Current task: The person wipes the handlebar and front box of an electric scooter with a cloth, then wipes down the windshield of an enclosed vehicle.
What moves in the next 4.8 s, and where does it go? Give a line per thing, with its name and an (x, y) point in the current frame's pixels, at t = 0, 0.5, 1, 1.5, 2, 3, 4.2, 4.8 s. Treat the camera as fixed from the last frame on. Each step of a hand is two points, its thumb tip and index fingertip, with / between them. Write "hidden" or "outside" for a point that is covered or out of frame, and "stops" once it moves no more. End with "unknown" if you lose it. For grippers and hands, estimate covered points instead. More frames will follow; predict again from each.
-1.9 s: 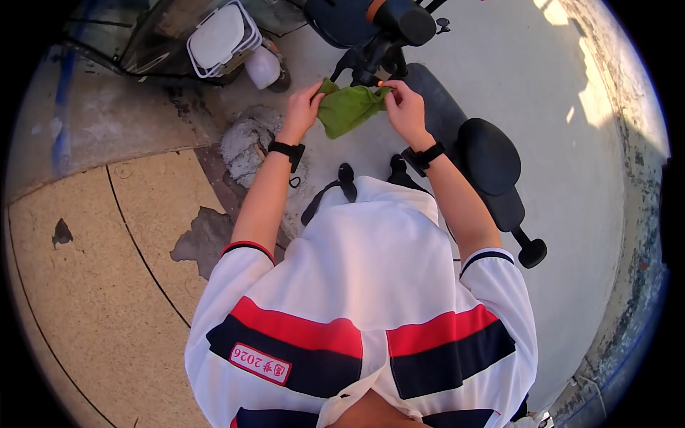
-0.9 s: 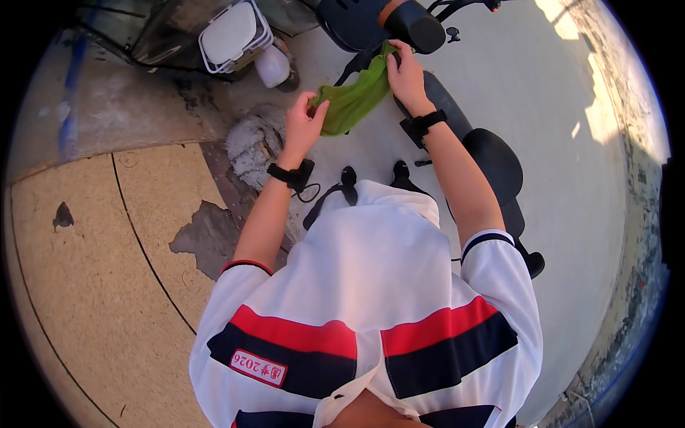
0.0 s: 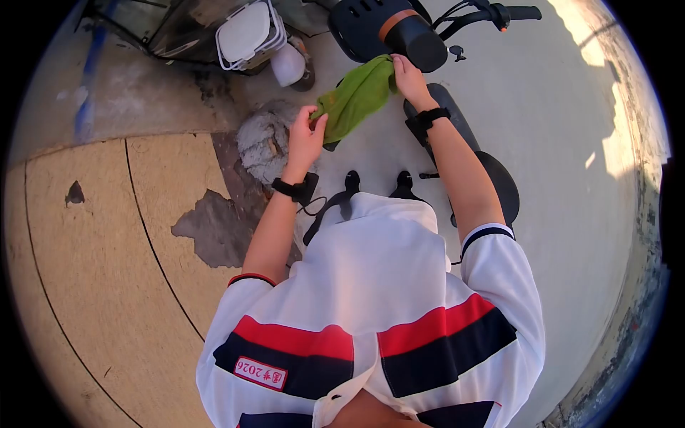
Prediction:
green cleaning cloth: (355, 95) (353, 102) (335, 128) (347, 123) (350, 120) (349, 134) (372, 119) (385, 91)
left hand: (325, 116)/(317, 110) (326, 125)/(319, 114) (291, 134)/(289, 125) (328, 116)/(325, 102) (349, 132)/(341, 106) (336, 149)/(332, 127) (331, 140)/(331, 131) (347, 110)/(345, 107)
right hand: (395, 57)/(392, 54) (378, 75)/(382, 61) (387, 115)/(391, 103) (375, 117)/(380, 101) (374, 116)/(383, 106) (375, 122)/(379, 109) (439, 103)/(446, 97) (430, 57)/(442, 44)

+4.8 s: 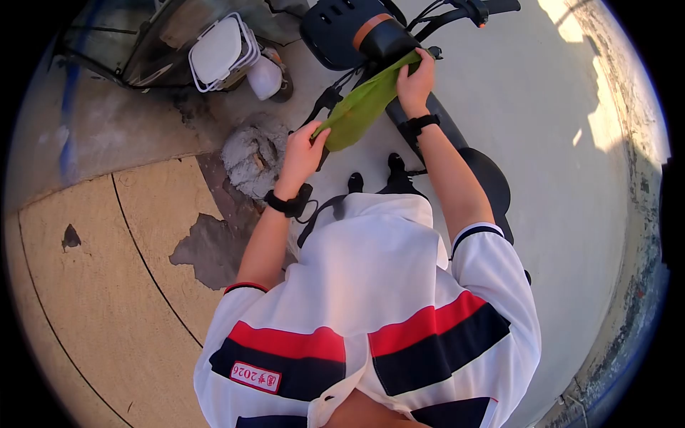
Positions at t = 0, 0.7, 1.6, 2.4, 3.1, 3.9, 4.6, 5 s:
green cleaning cloth: (364, 105) (366, 81) (359, 85) (355, 95) (358, 93) (361, 88) (363, 86) (360, 93)
right hand: (407, 62)/(418, 48) (369, 38)/(382, 14) (366, 52)/(358, 27) (387, 75)/(405, 53) (390, 85)/(400, 62) (387, 66)/(410, 43) (379, 56)/(396, 32) (391, 71)/(418, 53)

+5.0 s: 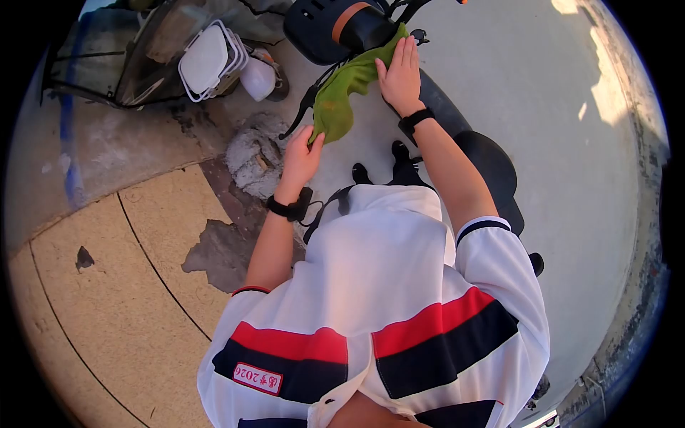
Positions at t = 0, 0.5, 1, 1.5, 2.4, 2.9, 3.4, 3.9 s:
green cleaning cloth: (345, 88) (342, 91) (343, 89) (342, 90) (346, 90) (351, 84) (345, 93) (361, 81)
right hand: (376, 60)/(402, 39) (373, 83)/(386, 59) (371, 56)/(386, 31) (379, 71)/(389, 47) (399, 65)/(405, 61) (387, 26)/(394, 21) (370, 68)/(374, 62) (382, 32)/(380, 19)

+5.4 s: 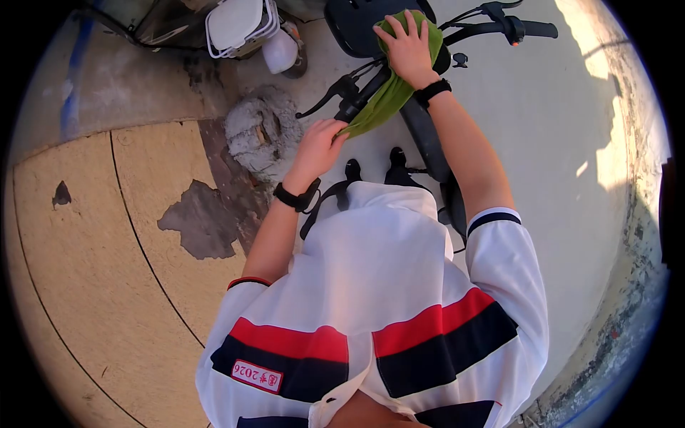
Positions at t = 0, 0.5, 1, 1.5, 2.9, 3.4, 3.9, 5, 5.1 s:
green cleaning cloth: (392, 88) (397, 95) (397, 115) (392, 97) (387, 118) (307, 134) (322, 128) (348, 107) (346, 107)
left hand: (345, 135)/(345, 127) (345, 134)/(345, 127) (346, 135)/(347, 130) (345, 136)/(346, 130) (337, 139)/(339, 133) (263, 118)/(267, 114) (294, 82)/(303, 76) (365, 75)/(370, 60) (360, 76)/(367, 64)
right hand: (392, 47)/(375, 27) (410, 77)/(400, 67) (433, 97)/(433, 89) (408, 59)/(415, 40) (436, 88)/(445, 73) (361, 99)/(362, 84) (363, 143)/(371, 140) (363, 113)/(375, 92) (362, 113)/(373, 93)

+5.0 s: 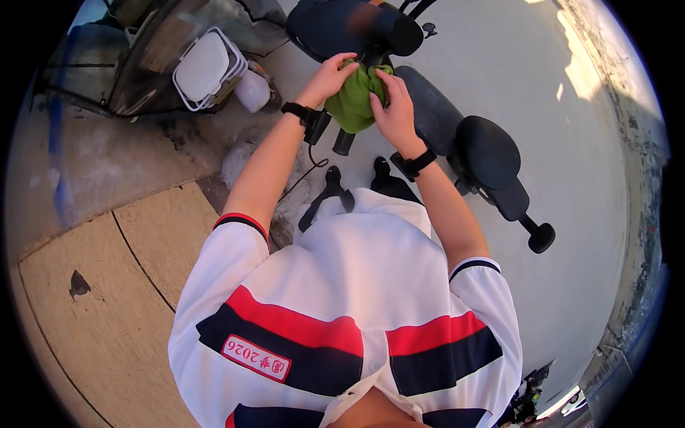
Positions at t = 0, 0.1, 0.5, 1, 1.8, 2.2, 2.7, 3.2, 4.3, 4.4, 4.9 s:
green cleaning cloth: (355, 98) (353, 100) (347, 109) (333, 127) (345, 114) (339, 122) (333, 141) (359, 119) (351, 136) (353, 127) (366, 108)
left hand: (358, 66)/(356, 53) (354, 69)/(354, 58) (332, 111)/(334, 103) (313, 124)/(315, 115) (337, 96)/(331, 94) (317, 123)/(317, 118) (307, 140)/(304, 136) (343, 135)/(328, 121) (304, 141)/(288, 127) (320, 137)/(300, 118) (365, 116)/(343, 104)
right hand: (374, 97)/(379, 73) (373, 96)/(377, 74) (363, 100)/(369, 84) (350, 128)/(352, 119) (360, 112)/(361, 102) (353, 120)/(353, 108) (352, 149)/(351, 142) (379, 106)/(380, 91) (395, 102)/(397, 95) (392, 88)/(392, 82) (387, 82)/(386, 74)

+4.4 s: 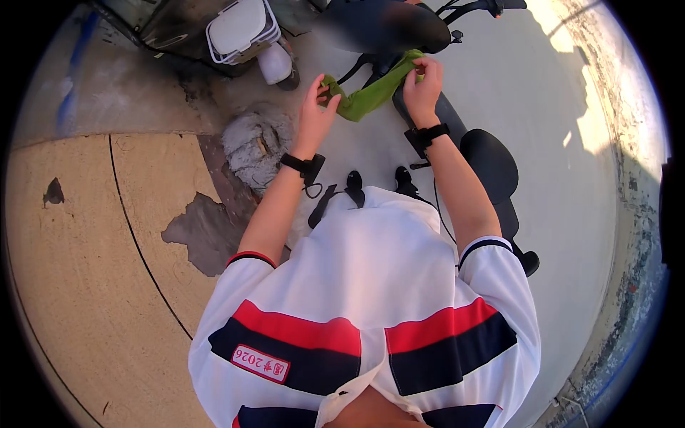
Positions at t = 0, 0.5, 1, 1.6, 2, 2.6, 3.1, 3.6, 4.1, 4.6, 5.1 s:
green cleaning cloth: (370, 94) (385, 82) (375, 97) (350, 118) (363, 114) (379, 113) (340, 125) (328, 121) (339, 113) (336, 113) (359, 102)
left hand: (337, 96)/(322, 75) (383, 89)/(365, 75) (369, 103)/(359, 86) (333, 118)/(330, 110) (342, 100)/(345, 91) (356, 122)/(362, 112) (310, 142)/(304, 139) (302, 123)/(298, 118) (305, 121)/(304, 116) (304, 115)/(306, 112) (341, 76)/(340, 68)
right hand: (414, 68)/(415, 62) (410, 64)/(411, 57) (395, 79)/(393, 71) (370, 114)/(367, 106) (385, 116)/(382, 105) (403, 110)/(402, 101) (370, 96)/(370, 89) (355, 126)/(352, 120) (372, 93)/(372, 86) (363, 126)/(362, 120) (394, 116)/(395, 110)

